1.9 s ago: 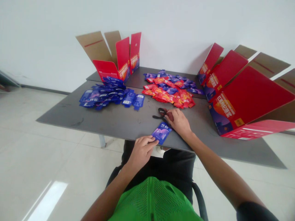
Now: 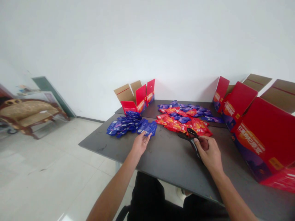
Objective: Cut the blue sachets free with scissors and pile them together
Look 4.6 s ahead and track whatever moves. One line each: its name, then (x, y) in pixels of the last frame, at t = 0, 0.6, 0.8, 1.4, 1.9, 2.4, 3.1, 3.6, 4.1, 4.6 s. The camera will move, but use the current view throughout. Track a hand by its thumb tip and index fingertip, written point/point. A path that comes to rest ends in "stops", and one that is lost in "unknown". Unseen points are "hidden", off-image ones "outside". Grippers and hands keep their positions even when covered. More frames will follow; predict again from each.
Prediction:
black and brown scissor-like tool: (196, 141) (194, 143) (194, 144) (191, 147) (191, 147) (191, 147) (186, 151) stops
blue sachet: (149, 130) (145, 126) (144, 126) (142, 127) stops
left hand: (147, 130)/(146, 131) (141, 124)/(142, 124) (141, 123)/(141, 123) (139, 128)/(138, 129) (139, 129)/(134, 127) (141, 132)/(138, 129) (184, 117)/(182, 119) (190, 122)/(186, 120) (188, 119)/(187, 117) (185, 118)/(181, 117)
right hand: (196, 140)/(199, 138) (193, 141)/(195, 140) (192, 142)/(195, 141) (189, 145)/(191, 143) (188, 145)/(190, 143) (188, 145)/(190, 143) (185, 151)/(185, 148) (185, 153)/(186, 149) stops

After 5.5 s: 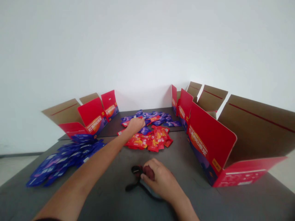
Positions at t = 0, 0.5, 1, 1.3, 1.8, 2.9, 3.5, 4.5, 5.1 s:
black and brown scissor-like tool: (144, 176) (159, 170) (167, 180) (167, 179) (119, 208) (135, 171) (130, 175) (133, 169) (136, 168)
blue sachet: hidden (135, 174) (132, 196) (133, 202) (132, 193) (130, 202) stops
left hand: (144, 124)/(142, 123) (124, 170)/(124, 182) (124, 199)/(126, 187) (128, 220)/(130, 205) outside outside outside outside outside
right hand: (144, 177)/(144, 172) (154, 166)/(156, 163) (163, 177)/(167, 172) (163, 177)/(168, 172) (123, 200)/(124, 192) (133, 175)/(134, 170) (129, 179)/(130, 173) (131, 174)/(133, 168) (134, 172)/(135, 166)

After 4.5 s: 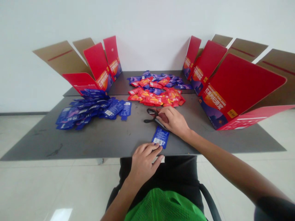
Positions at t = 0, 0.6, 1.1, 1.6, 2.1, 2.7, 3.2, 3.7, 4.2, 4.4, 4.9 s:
black and brown scissor-like tool: (159, 117) (160, 116) (163, 110) (178, 105) (181, 105) (177, 105) (176, 107) (168, 119) stops
blue sachet: (161, 136) (161, 136) (162, 134) (162, 136) (127, 113) (117, 105) (118, 104) (117, 107) (117, 107) (117, 107) hidden
left hand: (161, 155)/(163, 147) (162, 155)/(163, 147) (163, 156)/(163, 148) (170, 160)/(166, 141) (122, 124)/(125, 115) (117, 112)/(117, 108) (119, 111)/(118, 105) (150, 92)/(148, 94) (161, 93)/(161, 89) (161, 93)/(161, 90) (156, 88)/(160, 87)
right hand: (158, 120)/(158, 117) (159, 119)/(159, 116) (164, 112)/(164, 109) (177, 105)/(180, 102) (180, 103)/(182, 101) (176, 106)/(178, 104) (175, 107)/(176, 105) (167, 119)/(168, 117) (168, 120)/(169, 117) stops

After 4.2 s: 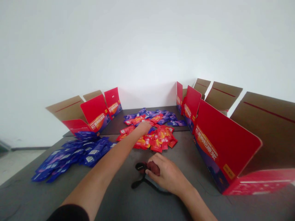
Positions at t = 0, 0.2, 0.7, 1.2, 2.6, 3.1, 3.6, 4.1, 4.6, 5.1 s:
black and brown scissor-like tool: (149, 170) (149, 171) (150, 172) (151, 170) (134, 192) (125, 194) (122, 206) (119, 216) (126, 203) (127, 199)
blue sachet: hidden hidden hidden (144, 121) (135, 216) (136, 217) outside (138, 205) (134, 220) (134, 220)
left hand: (153, 131)/(152, 127) (152, 132)/(153, 128) (146, 127)/(150, 126) (143, 125)/(144, 121) outside outside outside outside outside outside
right hand: (149, 173)/(150, 169) (149, 173)/(150, 169) (150, 174)/(151, 168) (151, 171)/(153, 167) (134, 200)/(137, 190) (126, 198)/(127, 188) (126, 205)/(127, 197) (123, 214)/(123, 204) (127, 204)/(128, 195) (128, 203)/(128, 196)

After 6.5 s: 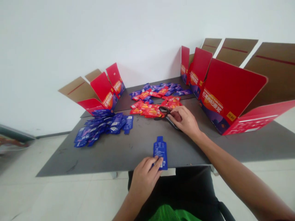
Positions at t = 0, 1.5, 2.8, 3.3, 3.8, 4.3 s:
black and brown scissor-like tool: (171, 116) (153, 134) (153, 130) (166, 117) stops
blue sachet: (160, 153) (154, 150) (154, 147) (154, 149) (116, 128) (118, 120)
left hand: (160, 169)/(163, 159) (154, 171)/(155, 160) (155, 170)/(155, 160) (155, 169)/(158, 158) (114, 138)/(116, 133) (117, 123)/(120, 120)
right hand: (170, 116)/(171, 113) (153, 135)/(153, 132) (154, 131)/(154, 128) (164, 118)/(167, 115) stops

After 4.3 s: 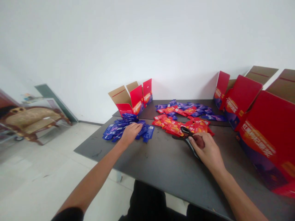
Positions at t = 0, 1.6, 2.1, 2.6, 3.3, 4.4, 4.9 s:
black and brown scissor-like tool: (192, 139) (180, 151) (179, 153) (181, 152) (184, 152) (216, 173) (215, 174)
blue sachet: hidden hidden hidden hidden (168, 120) (170, 169) (172, 168)
left hand: (140, 129)/(143, 127) (176, 116)/(173, 114) (178, 118)/(176, 115) unknown
right hand: (190, 139)/(193, 138) (180, 153)/(180, 149) (179, 155)/(181, 151) (181, 154)/(182, 150) (183, 151)/(184, 148) (214, 172)/(220, 171) (212, 171)/(218, 169)

